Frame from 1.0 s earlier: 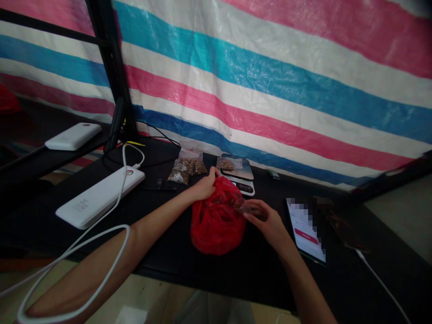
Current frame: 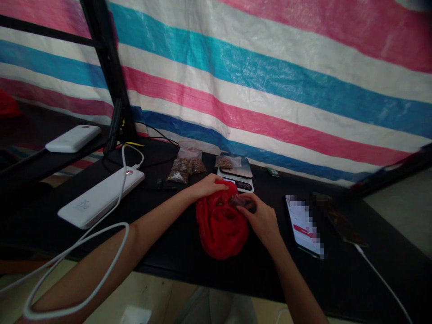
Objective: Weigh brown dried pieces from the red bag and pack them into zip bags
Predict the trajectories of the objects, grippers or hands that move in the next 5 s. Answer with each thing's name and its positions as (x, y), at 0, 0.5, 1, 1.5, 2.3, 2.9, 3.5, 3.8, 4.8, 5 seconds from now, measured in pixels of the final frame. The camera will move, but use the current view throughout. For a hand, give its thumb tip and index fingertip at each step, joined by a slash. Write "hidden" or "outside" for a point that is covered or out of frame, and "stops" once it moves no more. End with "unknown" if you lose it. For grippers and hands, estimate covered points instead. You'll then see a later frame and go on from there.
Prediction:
red plastic bag: (222, 222) (224, 222) (220, 217) (225, 220) (213, 222) (213, 222) (213, 222) (213, 222) (218, 219) (215, 211)
small clear plastic cup: (240, 202) (243, 203) (240, 200) (241, 201) (261, 159) (255, 156) (256, 149) (265, 158) (229, 194) (224, 194)
clear zip bag of brown pieces: (227, 163) (227, 163) (227, 163) (227, 163) (229, 163) (238, 160) (239, 160) (241, 162) (235, 168) (235, 168)
left hand: (229, 188)/(228, 191) (234, 186)/(229, 185) (231, 187)/(231, 180) (235, 192)/(234, 181) (234, 172)/(230, 163) (250, 163)/(248, 158) (252, 161)/(251, 156) (245, 167)/(246, 154) (212, 184)/(206, 180) (209, 179)/(202, 175)
right hand: (239, 206)/(239, 198) (241, 206)/(241, 197) (240, 204)/(240, 194) (237, 206)/(239, 195) (266, 163)/(262, 158) (260, 156)/(260, 153) (261, 149)/(258, 142) (270, 160)/(268, 156) (232, 198)/(226, 184) (226, 199)/(220, 180)

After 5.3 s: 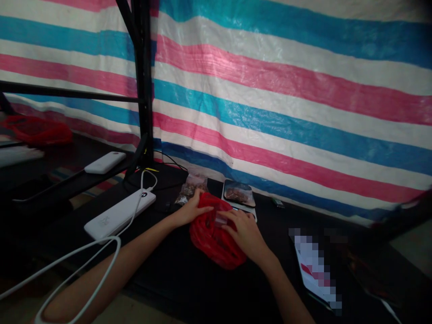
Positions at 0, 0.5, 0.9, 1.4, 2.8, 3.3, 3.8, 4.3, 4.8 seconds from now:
red plastic bag: (216, 233) (210, 233) (212, 232) (217, 231) (213, 225) (211, 224) (212, 225) (213, 230) (212, 230)
small clear plastic cup: (223, 219) (218, 219) (219, 221) (226, 216) (221, 219) (247, 199) (261, 201) (253, 192) (248, 188)
left hand: (213, 207)/(207, 197) (208, 215)/(204, 212) (212, 216)/(212, 207) (209, 219)/(211, 207) (211, 210)/(212, 199) (208, 200)/(206, 199) (208, 195)/(204, 198) (209, 198)/(205, 202) (209, 199)/(205, 201)
right hand: (226, 226)/(218, 214) (222, 224)/(214, 213) (221, 226)/(215, 214) (228, 220)/(225, 208) (222, 224)/(219, 213) (253, 201)/(248, 193) (268, 201)/(267, 200) (259, 189)/(255, 187) (252, 187)/(250, 182)

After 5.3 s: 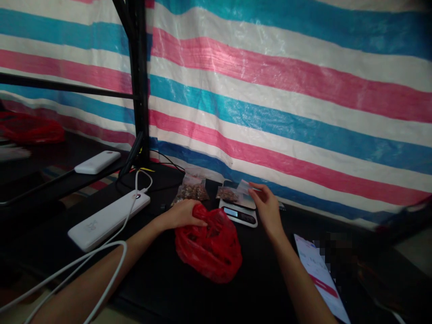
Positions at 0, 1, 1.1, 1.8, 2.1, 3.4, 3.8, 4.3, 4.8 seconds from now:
red plastic bag: (209, 244) (204, 221) (205, 221) (207, 217) stops
small clear plastic cup: (244, 188) (213, 230) (212, 231) (214, 229) stops
left hand: (207, 223)/(201, 214) (198, 235)/(205, 211) (197, 239)/(208, 209) (202, 228)/(208, 198) (202, 225)/(208, 198) stops
right hand: (248, 191)/(247, 187) (218, 236)/(210, 223) (218, 238)/(209, 225) (217, 237)/(209, 224) (218, 236)/(211, 223) (214, 236)/(211, 222) stops

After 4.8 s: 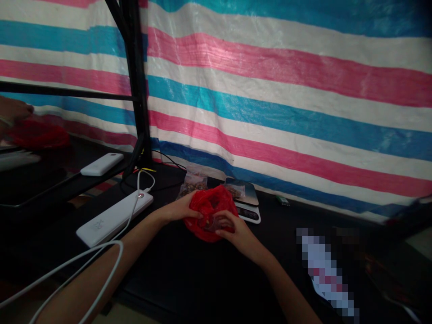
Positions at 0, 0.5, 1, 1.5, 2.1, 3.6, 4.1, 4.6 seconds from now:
red plastic bag: (211, 213) (209, 215) (207, 213) (206, 215) (206, 217) (206, 217) (214, 249) (222, 253)
small clear plastic cup: (216, 224) (217, 222) (224, 220) (222, 220) (222, 221) (218, 220) (261, 192) (266, 193)
left hand: (205, 219)/(210, 197) (199, 217)/(204, 204) (194, 214)/(199, 200) (204, 212)/(202, 211) (209, 211)/(209, 203) (204, 215)/(206, 202) (215, 211)/(215, 212) (245, 198)/(247, 186)
right hand: (216, 232)/(213, 219) (218, 232)/(215, 218) (226, 228)/(222, 216) (225, 229)/(220, 217) (224, 229)/(218, 218) (223, 228)/(220, 215) (262, 196)/(259, 188) (269, 195)/(270, 189)

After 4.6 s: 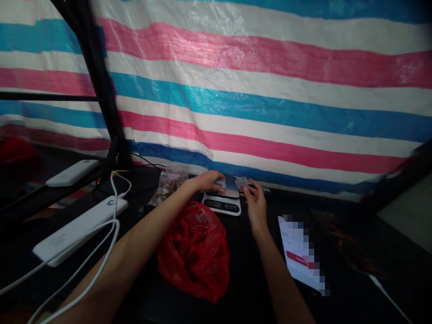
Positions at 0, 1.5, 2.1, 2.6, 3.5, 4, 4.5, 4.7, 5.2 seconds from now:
small clear plastic cup: (242, 184) (255, 188) (257, 193) (256, 193) (258, 197) stops
clear zip bag of brown pieces: (217, 186) (221, 185) (221, 185) (227, 178) (224, 202) stops
left hand: (224, 191)/(228, 178) (234, 171)/(233, 159) (184, 107)/(203, 98) (230, 180)/(231, 179) (227, 191)/(226, 191) (223, 189)/(222, 192) stops
right hand: (245, 186)/(248, 179) (257, 191)/(261, 187) (255, 197)/(257, 189) (252, 192)/(262, 184) (235, 190)/(231, 191) stops

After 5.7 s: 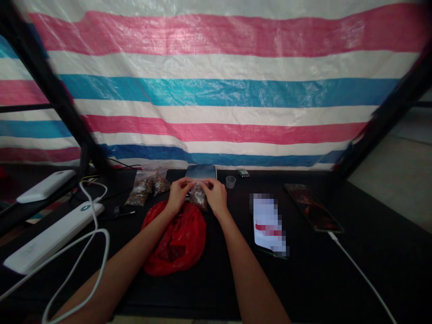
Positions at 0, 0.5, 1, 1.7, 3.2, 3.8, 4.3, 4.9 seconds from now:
red plastic bag: (175, 239) (175, 239) (175, 239) (175, 239) (144, 225) (157, 220) (161, 221) (153, 222)
clear zip bag of brown pieces: (198, 193) (198, 196) (202, 198) (198, 181) (118, 192) (118, 192) (118, 192) hidden
left hand: (197, 183)/(195, 184) (198, 183)/(196, 185) (200, 185)/(200, 187) (190, 176)/(192, 176) (129, 249)/(141, 219) (126, 227)/(137, 218) (141, 229)/(156, 207) (133, 192)/(143, 185)
right hand: (201, 182)/(202, 184) (202, 183)/(202, 184) (202, 185)/(202, 186) (212, 175)/(210, 173) (193, 194)/(189, 197) (187, 214)/(183, 202) (184, 227)/(176, 204) (166, 212)/(163, 205)

